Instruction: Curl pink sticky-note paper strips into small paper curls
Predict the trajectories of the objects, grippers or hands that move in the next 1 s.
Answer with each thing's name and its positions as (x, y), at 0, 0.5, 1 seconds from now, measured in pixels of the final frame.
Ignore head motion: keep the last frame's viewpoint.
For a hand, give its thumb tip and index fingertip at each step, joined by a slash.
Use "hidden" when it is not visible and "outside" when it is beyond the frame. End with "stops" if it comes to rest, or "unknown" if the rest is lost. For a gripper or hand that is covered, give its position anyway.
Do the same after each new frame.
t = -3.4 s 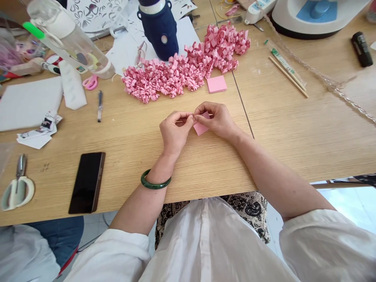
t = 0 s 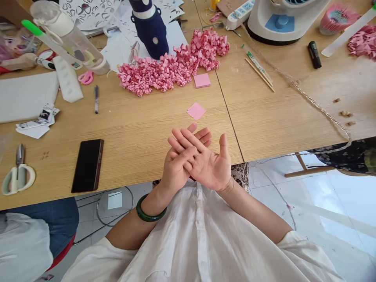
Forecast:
right hand: (223, 130)/(181, 125) (221, 132)/(171, 135) (217, 132)/(171, 141)

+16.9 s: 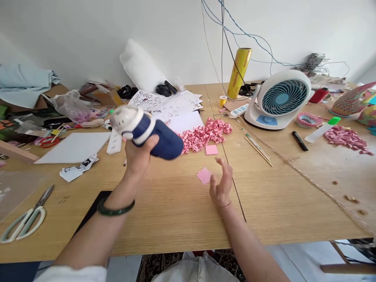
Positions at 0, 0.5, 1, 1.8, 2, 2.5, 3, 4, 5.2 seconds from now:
pink fringed sticky note: (204, 175) (204, 175) (204, 175) (203, 176) (204, 175) (211, 174) (205, 181) (206, 160) (205, 174)
navy bottle with white flip lid: (150, 135) (177, 113) (178, 114) stops
left hand: (159, 136)/(148, 126) (183, 111)/(170, 107) unknown
right hand: (208, 178)/(216, 161) (210, 174)/(207, 163) (211, 172)/(209, 161) (203, 172)/(200, 169) (203, 171)/(203, 171) (205, 169)/(203, 156) (200, 174)/(198, 162) (205, 163)/(208, 170) (206, 162)/(205, 164)

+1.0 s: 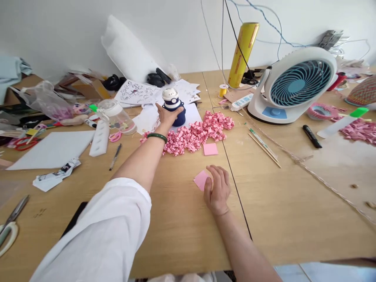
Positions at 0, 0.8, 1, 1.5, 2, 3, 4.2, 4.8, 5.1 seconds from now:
pink fringed sticky note: (201, 180) (201, 178) (202, 177) (210, 177) (204, 186) (205, 163) (203, 178) stops
right hand: (210, 178)/(207, 166) (201, 175)/(197, 171) (201, 173)/(201, 173) (203, 174)/(200, 157) (197, 179)/(195, 164) (203, 168)/(206, 174) (204, 167)/(203, 167) (198, 174)/(202, 175) (197, 175)/(200, 175)

